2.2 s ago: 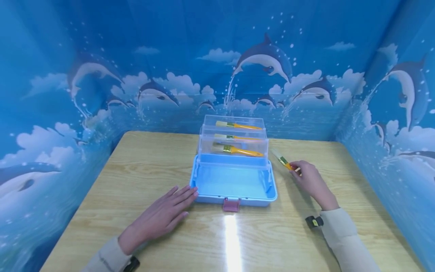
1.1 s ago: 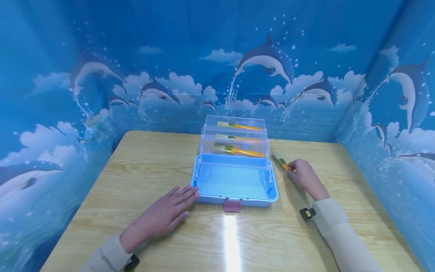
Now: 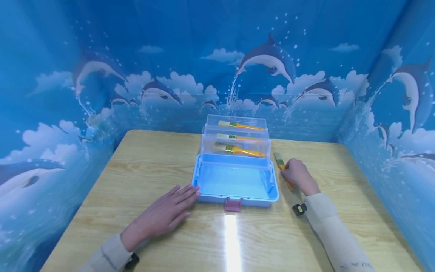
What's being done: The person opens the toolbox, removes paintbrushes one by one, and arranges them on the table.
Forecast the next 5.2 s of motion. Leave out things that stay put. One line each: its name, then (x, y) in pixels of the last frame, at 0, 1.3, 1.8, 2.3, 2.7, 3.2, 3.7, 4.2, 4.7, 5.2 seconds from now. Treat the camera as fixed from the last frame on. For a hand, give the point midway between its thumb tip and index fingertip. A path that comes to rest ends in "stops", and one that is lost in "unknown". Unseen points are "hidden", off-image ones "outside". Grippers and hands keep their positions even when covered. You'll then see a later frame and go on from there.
right hand: (284, 173) (283, 174) (283, 174) (283, 174) (284, 171) (283, 164) (261, 158) (247, 154) (241, 155) (239, 155)

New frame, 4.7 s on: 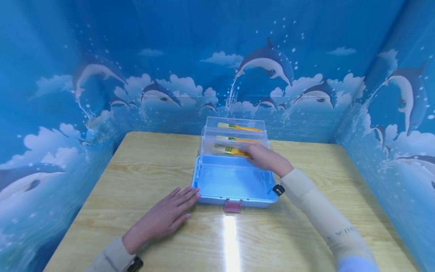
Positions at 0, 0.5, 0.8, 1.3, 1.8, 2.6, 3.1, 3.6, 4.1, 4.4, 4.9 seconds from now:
wide orange-handled paintbrush: (239, 152) (238, 154) (238, 155) (238, 155) (238, 154) (239, 155) (241, 156) (249, 157) (257, 158) (263, 156) (271, 156)
right hand: (240, 156) (238, 157) (237, 158) (237, 156) (239, 156) (240, 157) (242, 157) (254, 159) (262, 160) (268, 160) (276, 160)

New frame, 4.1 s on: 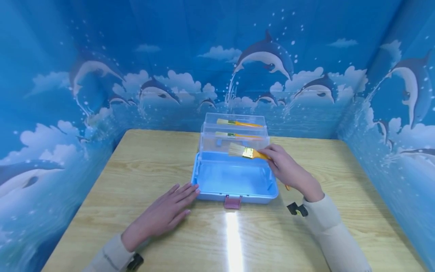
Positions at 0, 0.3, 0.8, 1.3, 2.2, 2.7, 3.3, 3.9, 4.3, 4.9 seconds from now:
wide orange-handled paintbrush: (257, 154) (262, 153) (271, 152) (281, 156) (291, 162) (292, 160) (295, 162) (299, 163) (299, 165) (298, 168)
right hand: (261, 157) (267, 156) (276, 155) (285, 158) (294, 165) (296, 165) (299, 166) (303, 167) (302, 169) (299, 174)

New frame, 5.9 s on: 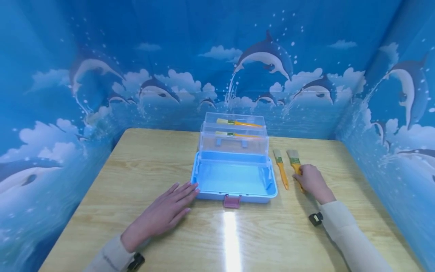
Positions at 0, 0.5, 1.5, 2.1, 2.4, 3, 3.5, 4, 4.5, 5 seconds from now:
right hand: (296, 177) (300, 175) (268, 166) (243, 143) (240, 131) stops

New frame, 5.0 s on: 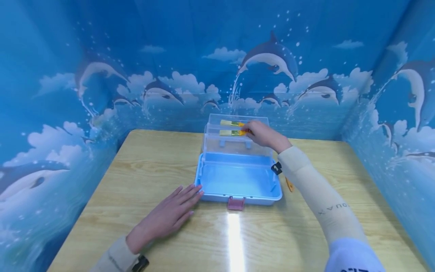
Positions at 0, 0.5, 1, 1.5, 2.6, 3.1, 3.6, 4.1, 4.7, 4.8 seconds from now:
narrow orange-handled paintbrush: (243, 133) (244, 131) (247, 132) (249, 133) (252, 139) (254, 142) (256, 144) (261, 145) (266, 149) (266, 149)
right hand: (242, 133) (243, 133) (246, 133) (248, 134) (252, 141) (253, 144) (255, 145) (260, 146) (266, 150) (267, 151)

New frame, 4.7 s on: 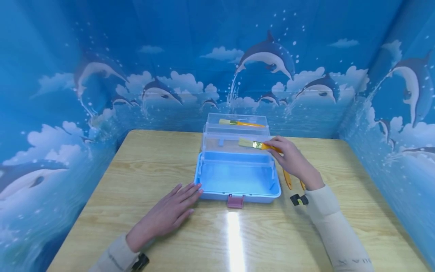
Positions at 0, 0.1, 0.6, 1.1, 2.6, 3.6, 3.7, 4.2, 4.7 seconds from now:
narrow orange-handled paintbrush: (264, 147) (265, 147) (270, 152) (277, 155) (295, 158) (313, 160) (314, 160) (320, 164) (321, 167)
right hand: (265, 148) (266, 149) (270, 154) (278, 157) (295, 159) (312, 162) (314, 162) (320, 166) (322, 169)

